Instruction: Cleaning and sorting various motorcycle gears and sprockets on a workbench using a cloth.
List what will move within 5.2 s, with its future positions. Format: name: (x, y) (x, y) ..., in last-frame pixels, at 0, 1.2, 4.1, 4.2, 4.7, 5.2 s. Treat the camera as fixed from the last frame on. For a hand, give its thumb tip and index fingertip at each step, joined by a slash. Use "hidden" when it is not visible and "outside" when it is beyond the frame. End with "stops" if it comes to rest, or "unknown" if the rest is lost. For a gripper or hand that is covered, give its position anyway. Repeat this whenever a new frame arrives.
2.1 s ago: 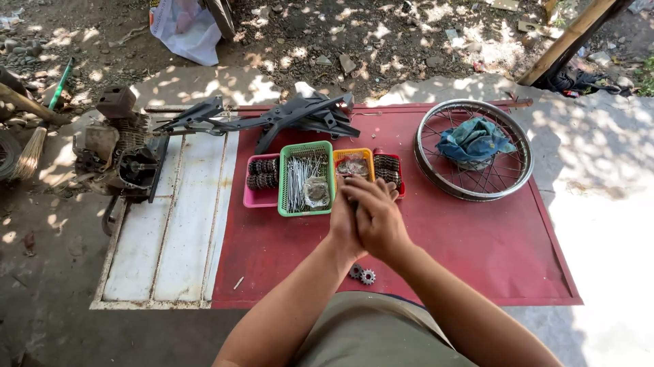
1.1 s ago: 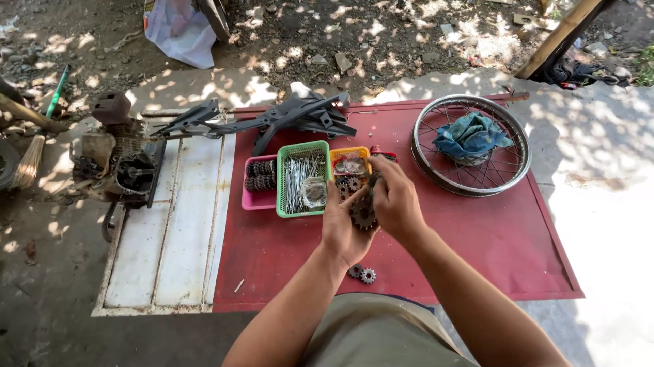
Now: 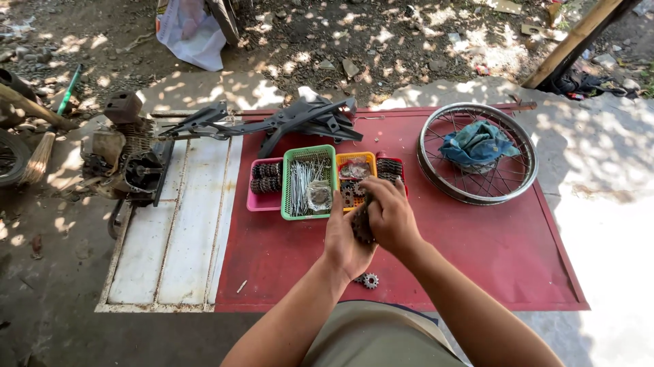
toothed metal sprocket: (362, 226) hidden hidden (350, 205) stops
small dirty olive cloth: (366, 205) (351, 215) hidden hidden (342, 190) (357, 184)
left hand: (333, 191)/(375, 197) (337, 183)/(363, 189) (327, 175)/(341, 171) (326, 178)/(342, 173) (328, 170)/(364, 173) (324, 167)/(368, 169)
right hand: (376, 201)/(361, 184) (366, 206)/(350, 189) (356, 183)/(346, 167) (361, 181)/(352, 167) (351, 189)/(341, 173) (364, 180)/(355, 161)

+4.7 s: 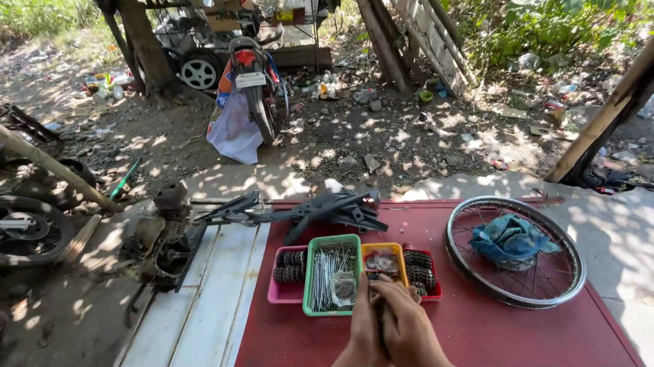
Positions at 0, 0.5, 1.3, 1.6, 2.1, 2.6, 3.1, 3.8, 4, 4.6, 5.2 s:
small dirty olive cloth: (377, 304) (394, 297) (375, 303) (376, 306) (377, 285) (379, 292) (380, 298) (385, 292) (383, 294) (380, 300) (377, 304)
left hand: (360, 277)/(402, 283) (357, 275)/(407, 280) (359, 278)/(399, 283) (355, 275)/(398, 283) (358, 262)/(405, 257) (360, 268)/(392, 268) (362, 278)/(381, 274) (360, 272)/(405, 275) (363, 279)/(393, 275) (378, 286)/(393, 277) (367, 280)/(388, 278)
right hand: (388, 303)/(375, 282) (403, 292)/(391, 269) (384, 301)/(373, 281) (385, 301)/(370, 280) (385, 272)/(369, 251) (376, 292)/(361, 265) (398, 296)/(381, 269) (396, 289)/(382, 260) (378, 300)/(364, 280) (375, 292)/(372, 270) (385, 317)/(378, 299)

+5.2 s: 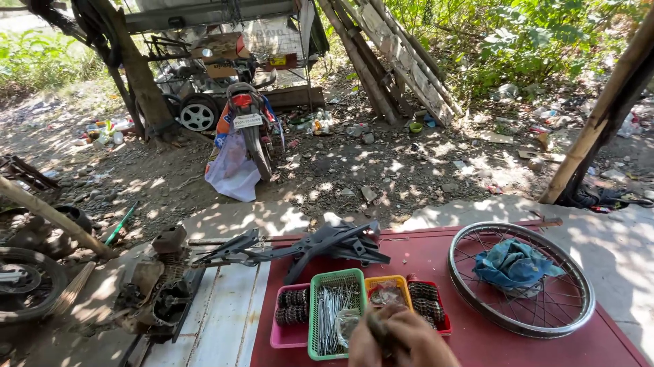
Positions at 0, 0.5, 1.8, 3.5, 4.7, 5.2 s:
small dirty olive cloth: (380, 329) (378, 326) (397, 336) (402, 331) hidden hidden
left hand: (368, 305)/(390, 302) (377, 313)/(386, 305) (384, 314)/(410, 321) (388, 319)/(414, 314) unknown
right hand: (389, 343)/(381, 324) (396, 339)/(385, 320) (411, 350)/(397, 331) (409, 332)/(401, 319) unknown

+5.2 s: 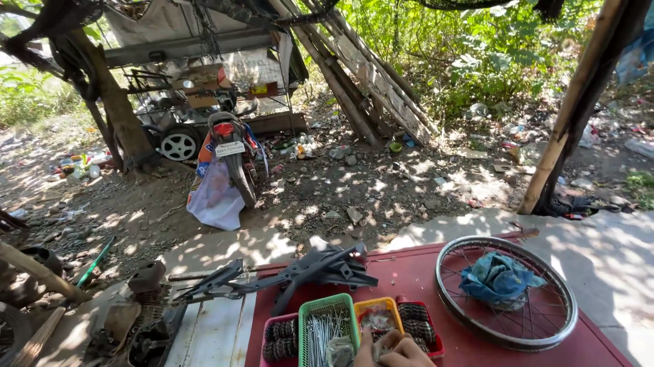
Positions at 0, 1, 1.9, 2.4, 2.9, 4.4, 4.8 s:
toothed metal sprocket: hidden hidden (378, 365) (388, 352) (374, 340) (385, 351) (387, 353)
small dirty olive cloth: hidden (385, 356) outside (385, 333) (382, 363) (382, 333) (390, 332)
left hand: (363, 332)/(392, 335) (365, 336)/(395, 339) (358, 335)/(386, 341) (364, 327)/(389, 328) (346, 315)/(382, 313) (359, 327)/(391, 326) (366, 322)/(395, 324)
right hand: (390, 355)/(382, 356) outside/(383, 357) outside (392, 349)/(382, 340) (385, 365)/(374, 351) (394, 350)/(382, 343) (388, 335)/(389, 345)

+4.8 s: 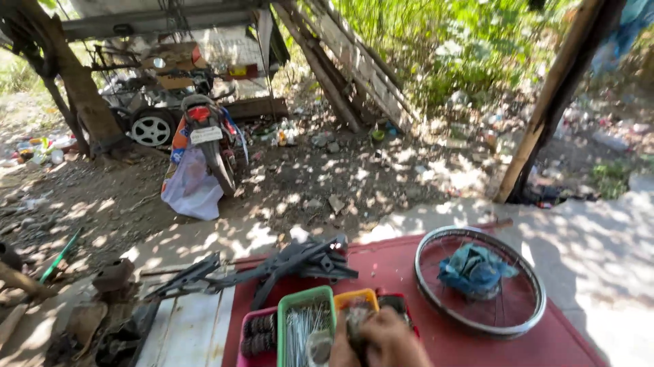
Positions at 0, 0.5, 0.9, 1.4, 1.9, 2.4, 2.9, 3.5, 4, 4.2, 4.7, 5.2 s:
toothed metal sprocket: (354, 346) (357, 349) (359, 351) (347, 326) (346, 339) (338, 323) (333, 336) (321, 330) (318, 318) (331, 332) (329, 326) (350, 331)
small dirty olive cloth: (358, 324) (356, 343) (358, 339) (351, 347) (347, 327) (341, 349) (332, 322) (330, 346) (320, 336) (329, 316) (325, 340) (352, 310)
left hand: (337, 313)/(366, 313) (336, 318)/(358, 311) (327, 314)/(363, 308) (326, 306)/(362, 304) (313, 307)/(351, 302) (311, 303)/(350, 302) (298, 308)/(339, 305) (284, 304)/(326, 299) (295, 295)/(336, 296) (293, 302)/(336, 300) (293, 298)/(341, 298) (325, 307)/(354, 305)
right hand: (355, 328)/(357, 338) (370, 361)/(356, 343) (370, 349)/(360, 340) (358, 351)/(348, 339) (359, 335)/(350, 325) (344, 350)/(334, 339) (346, 332)/(334, 319) (335, 350)/(323, 336) (326, 338)/(315, 323) (339, 329)/(329, 316) (339, 350)/(326, 334) (363, 330)/(352, 316)

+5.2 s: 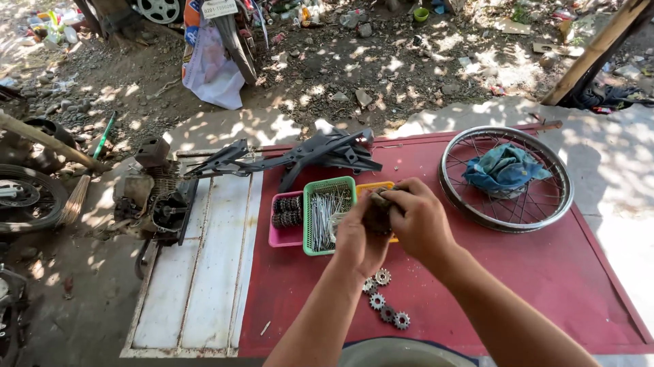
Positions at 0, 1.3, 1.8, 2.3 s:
toothed metal sprocket: (376, 218) (358, 241) (366, 240) (361, 235)
small dirty olive cloth: (380, 200) (371, 251) (364, 228) (366, 254)
right hand: (390, 218)/(379, 205) (381, 258)/(369, 242) (374, 239)/(361, 216) (376, 247)/(374, 251)

